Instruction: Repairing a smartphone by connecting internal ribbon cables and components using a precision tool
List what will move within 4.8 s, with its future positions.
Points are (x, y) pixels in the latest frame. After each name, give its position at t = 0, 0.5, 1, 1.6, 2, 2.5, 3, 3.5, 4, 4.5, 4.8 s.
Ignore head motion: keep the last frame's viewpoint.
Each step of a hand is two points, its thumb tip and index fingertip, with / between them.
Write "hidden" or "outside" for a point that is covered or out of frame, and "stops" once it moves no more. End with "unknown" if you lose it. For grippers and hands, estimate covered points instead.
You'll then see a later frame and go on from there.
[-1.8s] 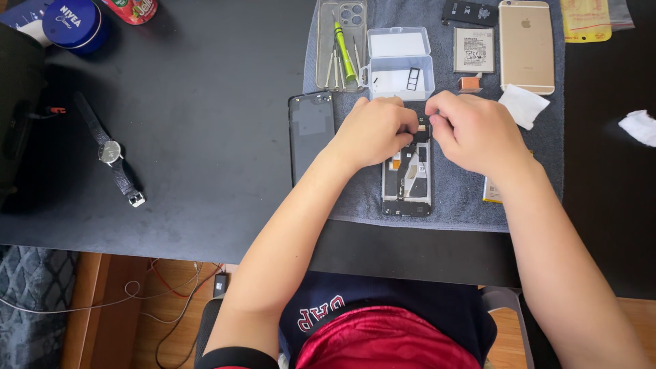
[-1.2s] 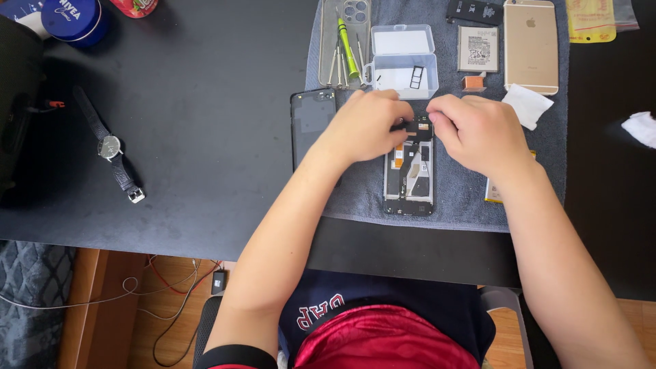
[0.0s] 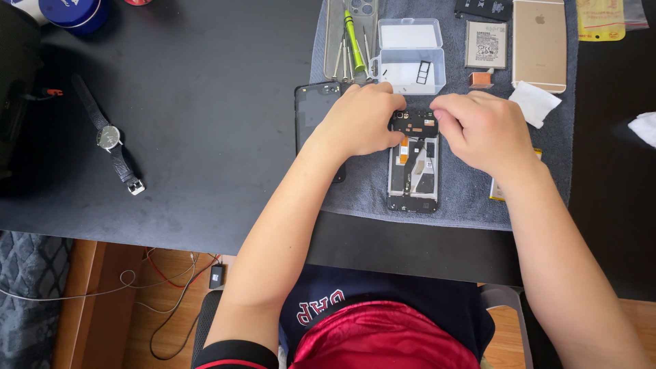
thin silver precision screwdriver: (434, 112) (434, 112) (433, 114) (436, 111) (461, 112) (472, 110) stops
left hand: (398, 136)/(402, 111) (397, 136)/(402, 111) (398, 135)/(402, 109) (402, 134)/(398, 112) (372, 78)/(380, 76) (373, 65)/(382, 65) (381, 65)/(392, 66) (376, 61)/(381, 57) (374, 61)/(384, 61) (379, 58)/(387, 62) (379, 63)/(384, 63)
right hand: (444, 109)/(434, 110) (445, 108)/(435, 110) (446, 107)/(433, 111) (449, 110)/(440, 109) (478, 96)/(466, 89) (486, 93)/(479, 84) stops

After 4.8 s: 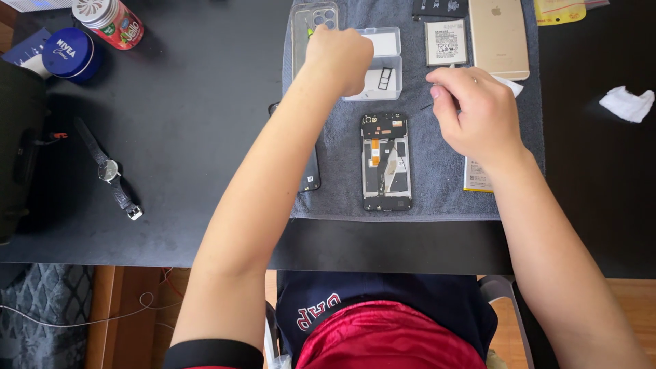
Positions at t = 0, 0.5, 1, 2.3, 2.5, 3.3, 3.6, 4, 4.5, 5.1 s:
thin silver precision screwdriver: (429, 106) (430, 105) (431, 106) (420, 109) (416, 108) (417, 110) (414, 112) (398, 120) (413, 109) (387, 116)
left hand: (346, 71)/(352, 70) (346, 71)/(352, 74) (348, 74)/(351, 69) (358, 120)/(365, 117) (367, 122)/(372, 122) (371, 129)/(373, 123) (371, 130)/(373, 124) (364, 137)/(369, 124) (369, 129)/(372, 118) (365, 139)/(373, 123)
right hand: (442, 87)/(432, 81) (442, 87)/(432, 82) (444, 87)/(434, 80) (416, 96)/(407, 91) (412, 98)/(404, 89) (399, 107)/(409, 101) (397, 109)/(404, 103) (386, 118)/(388, 118) (397, 107)/(404, 105) (376, 116)/(374, 116)

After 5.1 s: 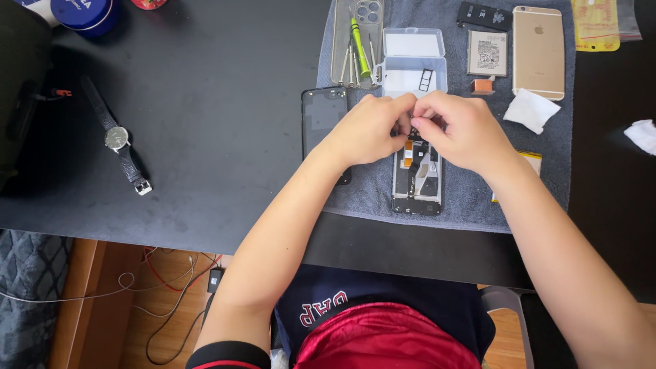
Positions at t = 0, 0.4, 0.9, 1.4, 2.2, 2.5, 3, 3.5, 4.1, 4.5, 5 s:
thin silver precision screwdriver: (430, 119) (425, 121) (406, 124) (405, 120) (403, 120) (400, 120) (401, 119) (399, 119) (447, 114) (481, 111) (508, 99)
left hand: (400, 139)/(412, 124) (400, 136)/(408, 123) (392, 131)/(395, 128) (387, 131)/(399, 134) (385, 135)/(388, 140) (386, 136)/(388, 142) (384, 137)/(392, 142) (385, 136)/(393, 141) (385, 135)/(392, 141) (383, 131)/(376, 143) (385, 138)/(376, 144)
right hand: (418, 117)/(417, 117) (415, 116)/(415, 121) (409, 116)/(409, 123) (409, 112)/(411, 119) (408, 112)/(405, 116) (407, 110)/(406, 116) (407, 111)/(400, 115) (405, 113)/(397, 113) (419, 102)/(406, 96) (480, 96)/(462, 99) (494, 97)/(497, 83)

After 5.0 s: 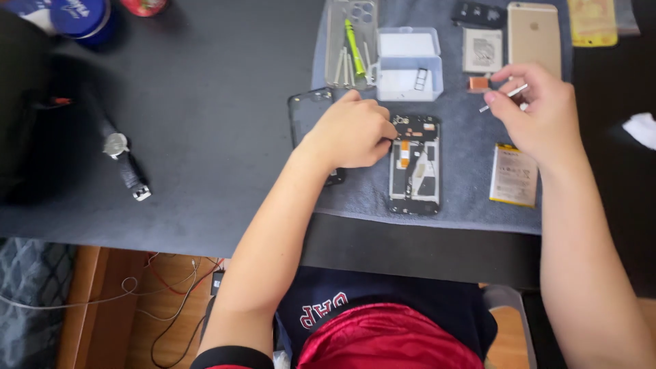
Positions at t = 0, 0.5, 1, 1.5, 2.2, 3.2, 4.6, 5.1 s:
thin silver precision screwdriver: (502, 98) (503, 97) (506, 99) (524, 90) (520, 90) (484, 104) (478, 101) (477, 103)
left hand: (381, 140)/(372, 146) (403, 136)/(385, 127) (378, 71)/(383, 78) (386, 88)/(389, 91) (390, 72)/(398, 77) (394, 115)/(394, 112) (436, 113)/(445, 103) (432, 117)/(440, 115)
right hand: (489, 97)/(491, 83) (499, 92)/(510, 75) (499, 93)/(506, 73) (519, 83)/(531, 65) (518, 83)/(529, 66) (479, 99)/(482, 81) (472, 94)/(481, 77) (472, 96)/(482, 80)

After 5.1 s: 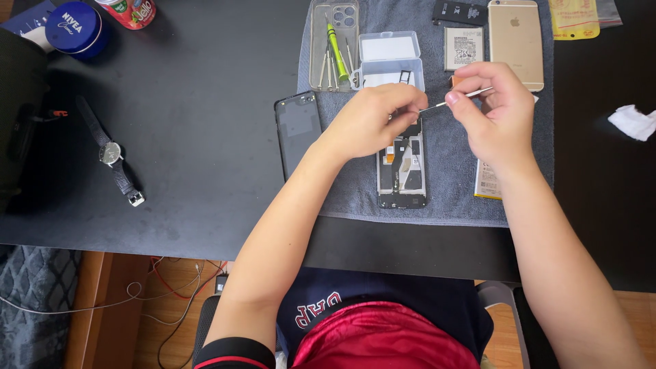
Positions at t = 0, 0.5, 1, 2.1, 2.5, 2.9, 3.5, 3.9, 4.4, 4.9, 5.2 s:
thin silver precision screwdriver: (455, 99) (470, 100) (443, 125) (435, 128) (448, 118) (458, 111) (463, 105) stops
left hand: (412, 115)/(419, 113) (402, 126)/(403, 128) (410, 136)/(405, 143) (402, 136)/(406, 139) (406, 137)/(410, 144) (410, 138)/(410, 146) (411, 135)/(416, 135) (410, 132)/(406, 134) (406, 137)/(405, 147) (414, 139)/(408, 142) (408, 143)/(402, 152)
right hand: (450, 92)/(459, 77) (457, 100)/(458, 83) (440, 124)/(438, 113) (437, 119)/(431, 113) (446, 117)/(444, 109) (457, 107)/(457, 98) (461, 102)/(460, 94) stops

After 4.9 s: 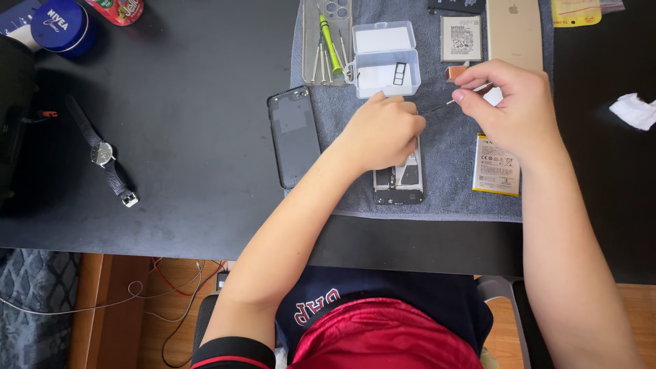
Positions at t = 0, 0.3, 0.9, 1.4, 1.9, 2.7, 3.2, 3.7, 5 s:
left hand: (410, 134)/(404, 137) (404, 138)/(398, 147) (409, 143)/(400, 146) (405, 138)/(399, 143) (403, 136)/(403, 143) (401, 118)/(398, 117) (403, 109)/(406, 107) (411, 106)/(407, 106) (412, 100)/(412, 98)
right hand: (460, 94)/(459, 87) (460, 92)/(459, 85) (458, 94)/(457, 87) (459, 95)/(457, 88) (457, 95)/(458, 88) (455, 96)/(455, 88) (445, 93)/(447, 82) (447, 88)/(450, 82) (451, 84)/(454, 76)

